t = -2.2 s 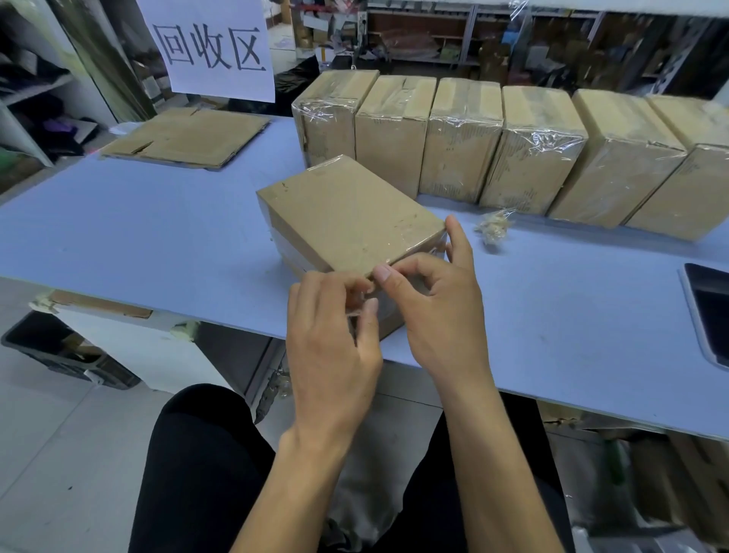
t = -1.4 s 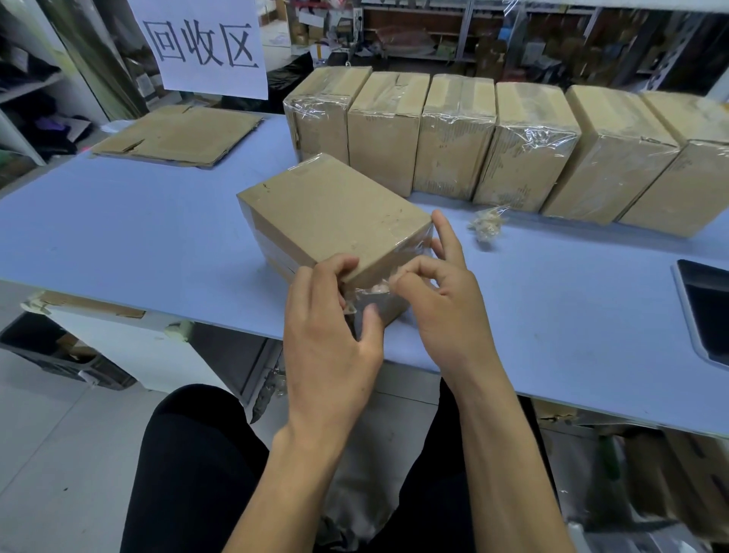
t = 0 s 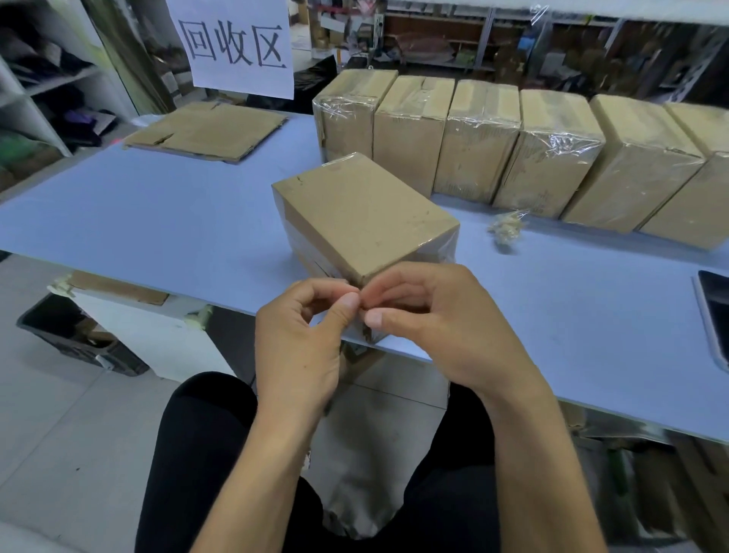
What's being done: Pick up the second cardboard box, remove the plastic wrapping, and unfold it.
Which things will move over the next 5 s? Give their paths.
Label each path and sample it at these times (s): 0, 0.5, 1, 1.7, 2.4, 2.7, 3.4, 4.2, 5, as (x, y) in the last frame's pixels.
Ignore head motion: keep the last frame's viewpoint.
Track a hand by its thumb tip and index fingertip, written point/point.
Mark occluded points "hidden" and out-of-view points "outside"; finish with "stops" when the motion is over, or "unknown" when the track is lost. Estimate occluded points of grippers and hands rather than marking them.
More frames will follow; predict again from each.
brown cardboard box: (364, 234) (350, 231) (337, 222) (398, 246) (420, 259) (420, 261) (418, 258) (411, 255) (419, 248)
strip of clear plastic tape: (361, 306) (343, 301) (346, 281) (408, 240) (429, 264) (428, 261) (430, 254) (424, 262) (418, 258)
left hand: (356, 294)/(362, 290) (374, 283)/(356, 280) (343, 272)/(342, 278) (397, 240)/(418, 204) (412, 235)/(437, 260) (420, 236)/(438, 260) (406, 229)/(455, 246) (434, 276)/(437, 268) (440, 285)/(427, 218)
right hand: (370, 318)/(363, 306) (369, 271)/(382, 232) (316, 240)/(374, 195) (438, 215)/(425, 182) (468, 239)/(443, 207) (468, 236)/(446, 207) (471, 234)/(445, 209) (472, 231)/(445, 208) (477, 238)/(454, 209)

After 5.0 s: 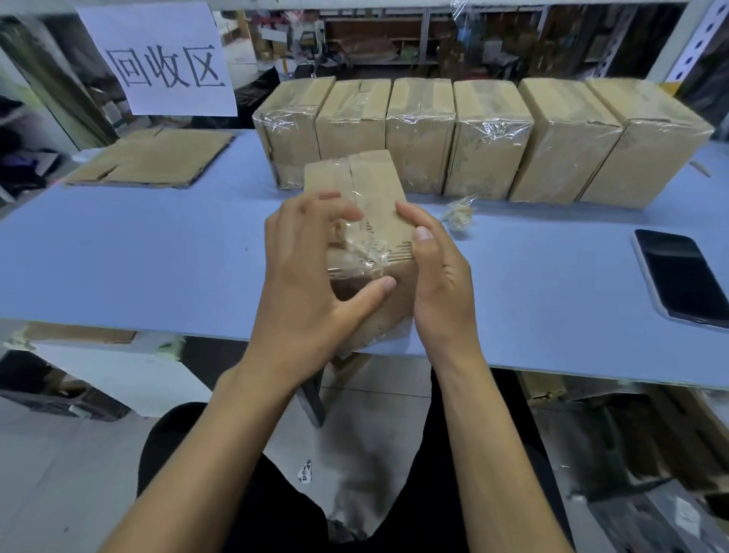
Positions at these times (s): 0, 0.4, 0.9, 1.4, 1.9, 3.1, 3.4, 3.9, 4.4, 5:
brown cardboard box: (364, 249) (360, 243) (361, 246) (356, 238) (349, 231) (356, 245) (347, 243) (343, 242) (336, 244) (323, 243)
strip of clear plastic tape: (364, 258) (363, 252) (362, 246) (340, 241) (357, 257) (340, 246) (343, 252) (339, 257) (330, 260) (289, 249)
left hand: (388, 281)/(363, 219) (401, 302)/(331, 213) (364, 280)/(334, 228) (383, 241)/(337, 190) (382, 248)/(353, 264) (326, 241)/(311, 265) (341, 265)/(313, 225) (350, 278)/(321, 274) (341, 291)/(336, 292) (267, 251)/(255, 262)
right hand: (418, 230)/(394, 206) (416, 227)/(393, 206) (416, 229)/(394, 206) (384, 270)/(384, 205) (398, 266)/(364, 224) (403, 245)/(369, 221) (406, 244)/(372, 219) (404, 244)/(369, 220) (395, 249)/(364, 220) (350, 244)/(346, 214)

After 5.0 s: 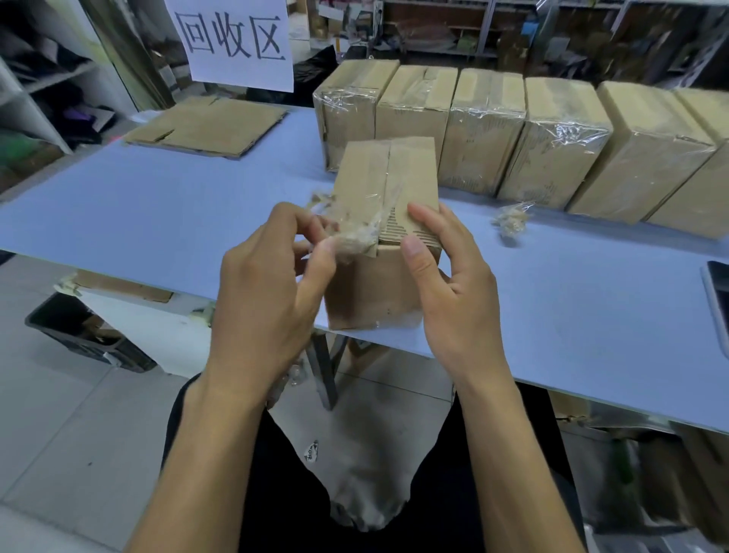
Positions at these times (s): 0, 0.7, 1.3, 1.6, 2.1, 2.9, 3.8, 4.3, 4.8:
brown cardboard box: (384, 234) (384, 222) (375, 225) (371, 224) (378, 220) (390, 219) (388, 235) (396, 238) (396, 240)
strip of clear plastic tape: (351, 236) (369, 221) (349, 215) (338, 208) (341, 219) (355, 201) (379, 203) (404, 202) (413, 193)
left hand: (328, 234)/(316, 244) (358, 220)/(369, 213) (341, 206)/(342, 212) (323, 197)/(330, 215) (345, 238)/(328, 238) (350, 202)/(355, 211) (358, 174)/(356, 189) (389, 203)/(407, 196) (413, 178)/(422, 182)
right hand: (409, 238)/(409, 207) (374, 238)/(389, 231) (368, 244)/(376, 230) (372, 243)/(372, 240) (381, 244)/(362, 238) (362, 243)/(381, 237) (378, 288)/(413, 254) (389, 287)/(429, 250) (388, 284)/(406, 202)

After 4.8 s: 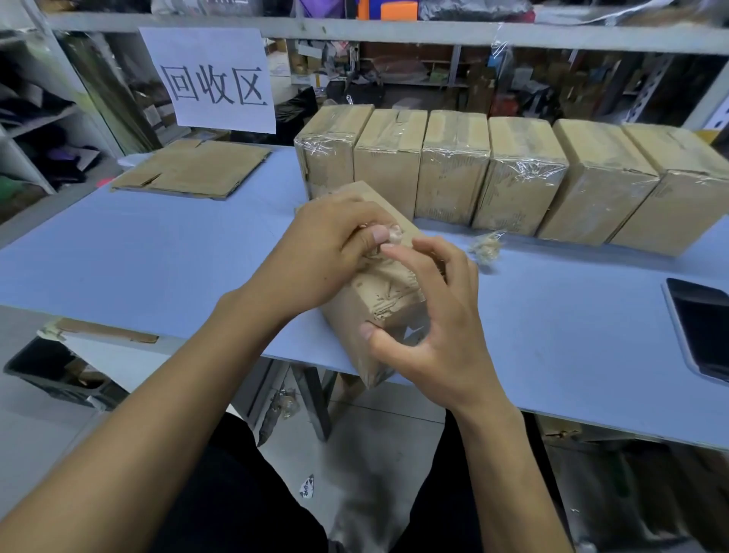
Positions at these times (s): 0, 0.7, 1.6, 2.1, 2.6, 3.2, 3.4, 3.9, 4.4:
brown cardboard box: (374, 283) (371, 284) (364, 279) (360, 287) (360, 286) (356, 287) (353, 286) (347, 288) (343, 284)
strip of clear plastic tape: (387, 237) (380, 241) (374, 228) (352, 226) (344, 216) (329, 228) (313, 235) (295, 233) (273, 251)
left hand: (385, 225)/(395, 226) (384, 233)/(386, 210) (387, 237)/(384, 222) (376, 239)/(365, 221) (347, 220)/(347, 214) (333, 213)/(327, 218) (320, 204)/(305, 222) (304, 207)/(298, 223) (283, 215)/(277, 224)
right hand: (368, 325)/(381, 247) (375, 335)/(401, 235) (387, 295)/(406, 247) (393, 250)/(410, 244) (336, 286)/(375, 234) (320, 295)/(373, 235) (324, 297)/(373, 234) (285, 297)/(331, 218) (273, 295)/(304, 208)

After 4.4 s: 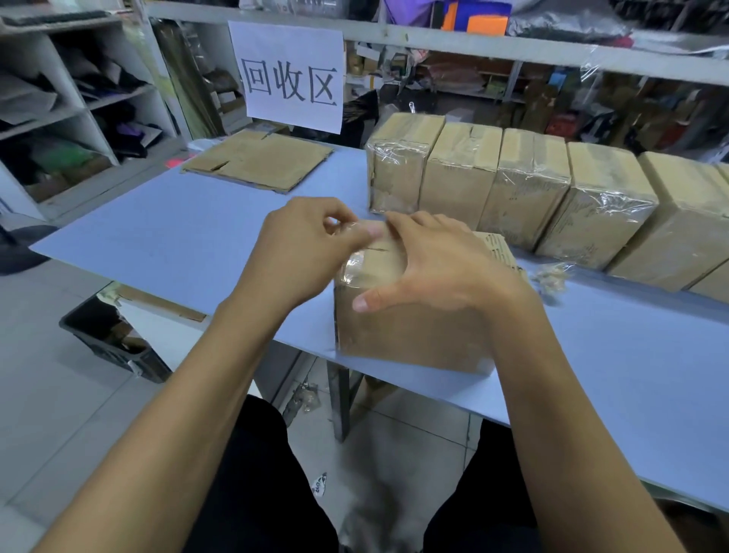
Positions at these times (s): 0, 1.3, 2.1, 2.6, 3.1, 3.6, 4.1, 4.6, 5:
strip of clear plastic tape: (354, 257) (340, 247) (328, 250) (331, 260) (334, 271) (332, 261) (324, 257) (324, 243) (329, 245)
left hand: (370, 223)/(362, 231) (367, 243)/(323, 243) (319, 263)/(330, 262) (345, 276)/(361, 263) (344, 290)/(344, 289) (319, 272)/(323, 266) (317, 293)/(307, 288) (305, 227)/(275, 235) (316, 265)/(325, 250)

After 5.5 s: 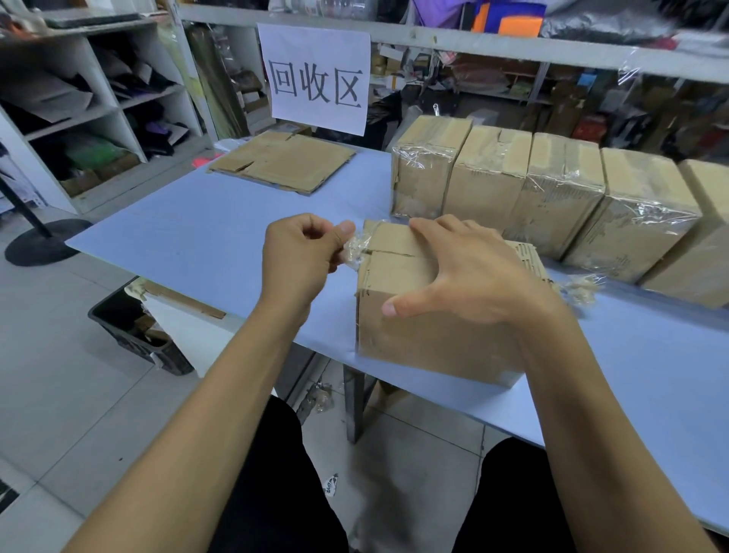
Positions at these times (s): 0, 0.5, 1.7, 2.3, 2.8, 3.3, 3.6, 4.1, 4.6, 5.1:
brown cardboard box: (442, 306) (444, 305) (444, 304) (446, 304) (448, 303) (462, 310) (459, 309) (459, 309) (456, 310) (429, 310)
strip of clear plastic tape: (354, 246) (353, 245) (374, 216) (392, 208) (414, 167) (615, 227) (591, 291) (608, 300) (639, 316) (639, 316)
left hand: (347, 224)/(337, 247) (341, 235)/(361, 234) (371, 203)/(384, 213) (391, 201)/(397, 211) (402, 171)/(411, 164) (525, 221)/(515, 225) (515, 249)/(505, 246) (464, 238)/(485, 216) (379, 326)/(363, 284) (381, 352)/(347, 270)
right hand: (381, 307)/(405, 226) (381, 307)/(405, 225) (381, 301)/(409, 227) (380, 300)/(410, 228) (381, 270)/(416, 202) (620, 227)/(621, 222) (605, 297)/(595, 298) (585, 254)/(578, 247) (611, 309)/(564, 289) (491, 345)/(530, 279)

